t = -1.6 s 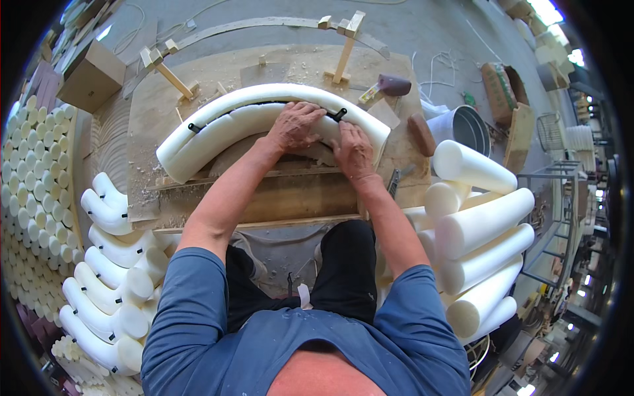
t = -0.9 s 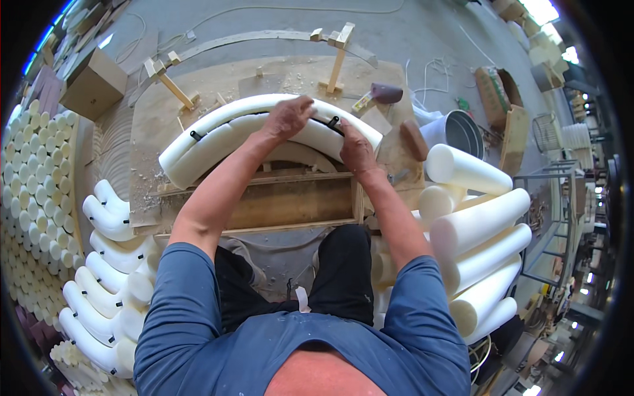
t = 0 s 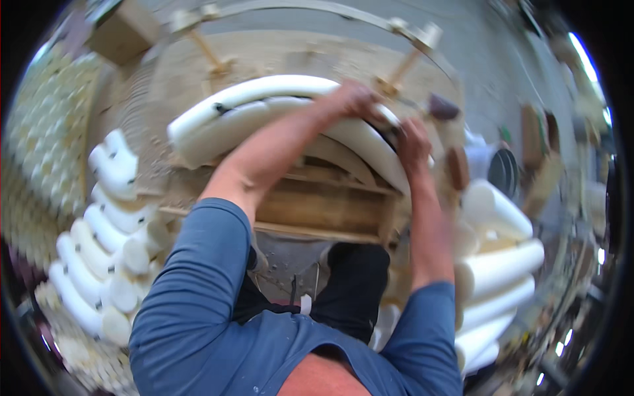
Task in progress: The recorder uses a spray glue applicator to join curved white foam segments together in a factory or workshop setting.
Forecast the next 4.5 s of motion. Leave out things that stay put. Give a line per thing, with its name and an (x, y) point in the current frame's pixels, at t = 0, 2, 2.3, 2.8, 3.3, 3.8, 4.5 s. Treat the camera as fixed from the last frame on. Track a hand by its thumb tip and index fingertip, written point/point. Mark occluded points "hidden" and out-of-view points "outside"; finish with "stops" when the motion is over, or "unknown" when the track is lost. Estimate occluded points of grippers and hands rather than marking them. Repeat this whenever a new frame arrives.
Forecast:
curved white foam segment with black pegs: (292, 101) (289, 103) (303, 101) (301, 103) (299, 103) (309, 123) (306, 184)
left hand: (382, 124)/(374, 107) (242, 101)/(228, 92) (251, 82)/(250, 87) (247, 77)/(243, 78) (239, 142)/(216, 105) (215, 133)/(207, 117) (208, 196)/(199, 156)
right hand: (399, 126)/(401, 129) (275, 85)/(278, 77) (384, 88)/(391, 91) (384, 94)/(389, 96) (392, 157)/(413, 129) (435, 155)/(438, 134) (414, 221)/(428, 193)

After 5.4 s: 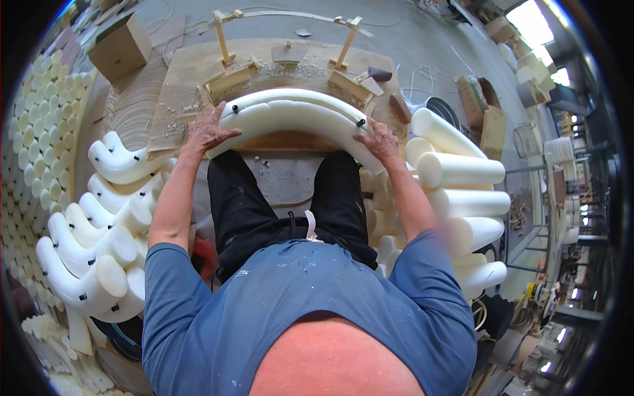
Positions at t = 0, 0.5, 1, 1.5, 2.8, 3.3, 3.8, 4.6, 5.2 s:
curved white foam segment with black pegs: (295, 111) (292, 110) (294, 116) (299, 134) (305, 124) (305, 118) (303, 123) (298, 124) (302, 121)
left hand: (238, 130)/(224, 103) (237, 129)/(227, 106) (237, 124)/(228, 114) (231, 120)/(223, 117) (250, 116)/(227, 111) (246, 119)/(236, 119) (253, 119)/(235, 115) (224, 129)/(211, 116) (261, 83)/(251, 91)
right hand: (354, 138)/(367, 117) (357, 132)/(366, 118) (359, 120)/(366, 113) (362, 124)/(367, 126) (337, 97)/(344, 86) (243, 110)/(248, 110) (300, 58)/(305, 63) (390, 135)/(393, 131) (387, 139)/(388, 137)

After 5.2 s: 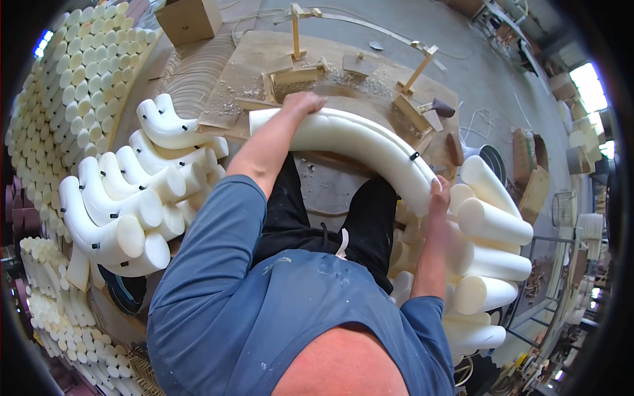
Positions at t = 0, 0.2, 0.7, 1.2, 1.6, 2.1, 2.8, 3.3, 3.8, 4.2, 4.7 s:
curved white foam segment with black pegs: (359, 139) (359, 141) (349, 136) (353, 137) (342, 138) (331, 151) (332, 154) (329, 142) (304, 142) (293, 153) (296, 155)
blue glue spray gun with yellow bottle: hidden hidden hidden (398, 198) (398, 198) (398, 198) (402, 208) (426, 229) (456, 188) (392, 171) (391, 164)
left hand: (327, 89)/(315, 94) (321, 102)/(309, 107) (316, 87)/(313, 96) (265, 107)/(265, 108) (207, 109)/(223, 125) (285, 159)/(282, 142) (314, 152)/(303, 138) (316, 137)/(320, 134) (292, 129)/(294, 126) (284, 148)/(279, 136) (349, 130)/(353, 116)
right hand: (435, 179)/(437, 176) (435, 182)/(437, 178) (432, 178)/(436, 176) (445, 179)/(441, 174) (463, 152)/(456, 144) (395, 204)/(391, 209) (400, 210)/(398, 213) (427, 229)/(421, 227) (463, 190)/(458, 187) (404, 156)/(403, 159) (383, 172)/(398, 149)

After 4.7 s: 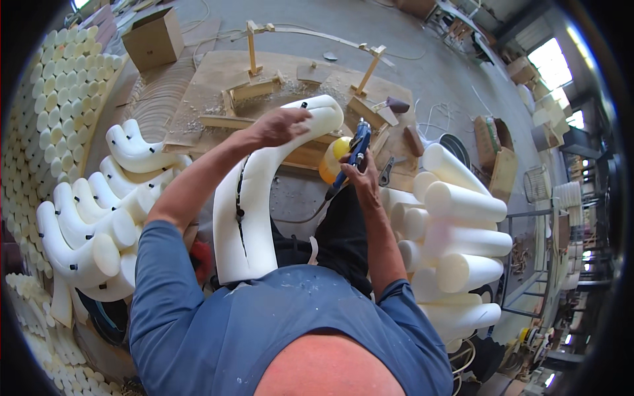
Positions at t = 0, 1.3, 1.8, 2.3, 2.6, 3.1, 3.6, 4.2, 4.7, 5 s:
curved white foam segment with black pegs: (258, 160) (265, 145) (266, 149) (264, 150) (264, 149) (265, 149) (265, 148) (263, 143) (261, 142) (258, 140)
blue glue spray gun with yellow bottle: (348, 155) (351, 147) (344, 147) (341, 145) (342, 145) (341, 145) (340, 145) (338, 144) (335, 145) (329, 147)
left hand: (305, 131)/(307, 117) (334, 141)/(340, 136) (333, 141)/(336, 140) (333, 141)/(337, 140) (334, 141)/(335, 142) (332, 141)/(334, 142) (331, 141)/(334, 140) (324, 139)/(325, 140) (318, 138)/(320, 139) (312, 139)/(312, 141)
right hand: (342, 165)/(354, 143) (353, 156)/(357, 150) (350, 137)/(351, 141) (348, 128)/(348, 137) (349, 128)/(350, 139) (348, 128)/(349, 139) (347, 128)/(349, 138) (345, 128)/(347, 136) (343, 129)/(345, 136) (338, 133)/(340, 140)

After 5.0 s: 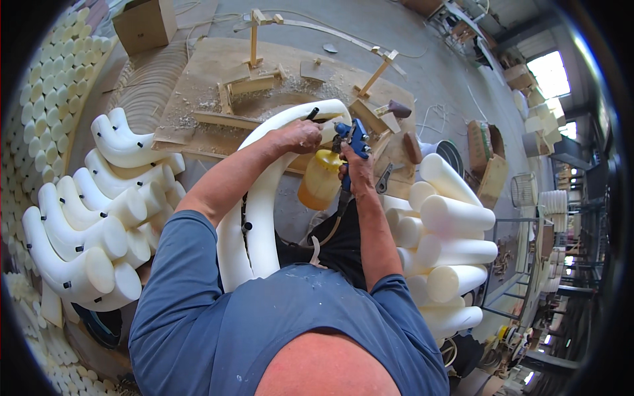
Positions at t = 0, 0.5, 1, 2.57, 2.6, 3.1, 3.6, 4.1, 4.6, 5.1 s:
curved white foam segment with black pegs: (258, 142) (256, 138) (253, 140) (250, 149) (250, 150) (250, 149) (251, 150) (251, 151) (251, 151) (258, 154)
blue glue spray gun with yellow bottle: (336, 159) (332, 161) (328, 163) (319, 165) (318, 165) (319, 165) (318, 168) (314, 170) (311, 173) (315, 175)
left hand: (314, 145)/(314, 146) (302, 147)/(307, 150) (300, 148)/(306, 149) (283, 161)/(289, 161) (283, 161)/(290, 161) (282, 162)/(290, 161) (276, 169)/(285, 169) (274, 179)/(283, 174) (273, 179)/(283, 175) (258, 166)/(244, 147)
right hand: (344, 143)/(345, 150) (339, 146)/(339, 154) (334, 148)/(335, 155) (322, 153)/(321, 158) (320, 153)/(320, 159) (320, 154)/(321, 159) (318, 157)/(318, 162) (316, 161)/(316, 165) (312, 165)/(314, 169) (318, 172)/(321, 152)

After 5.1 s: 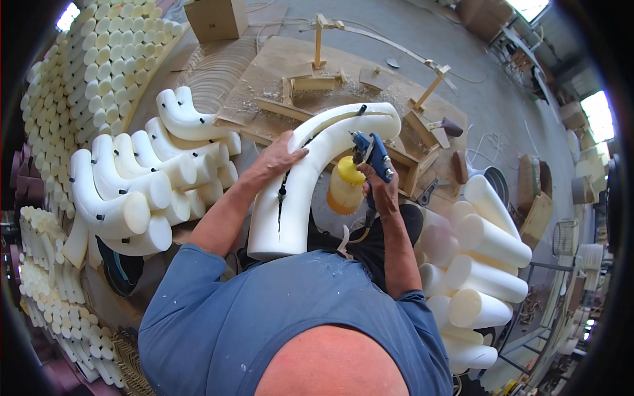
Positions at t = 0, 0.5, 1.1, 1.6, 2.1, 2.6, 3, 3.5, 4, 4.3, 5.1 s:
curved white foam segment with black pegs: (309, 142) (310, 134) (310, 131) (307, 134) (308, 133) (307, 135) (306, 138) (307, 137) (303, 136) (306, 139) (333, 141)
blue glue spray gun with yellow bottle: (359, 168) (357, 170) (347, 169) (341, 171) (347, 166) (347, 167) (343, 173) (339, 175) (344, 173) (351, 171) (351, 176)
left hand: (307, 151)/(298, 133) (304, 151)/(305, 134) (323, 166)/(317, 141) (311, 169)/(317, 161) (311, 168)/(317, 161) (311, 170)/(317, 161) (313, 179)/(313, 172) (312, 182)/(310, 172) (311, 196)/(318, 182) (283, 208)/(259, 170) (302, 189)/(300, 169)
right hand: (361, 164)/(368, 148) (358, 167)/(366, 150) (347, 167)/(352, 156) (342, 166)/(343, 155) (346, 157)/(351, 157) (347, 158)/(350, 155) (346, 164)/(349, 165) (341, 168)/(343, 164) (347, 169)/(350, 156) (353, 168)/(357, 157) (354, 175)/(358, 167)

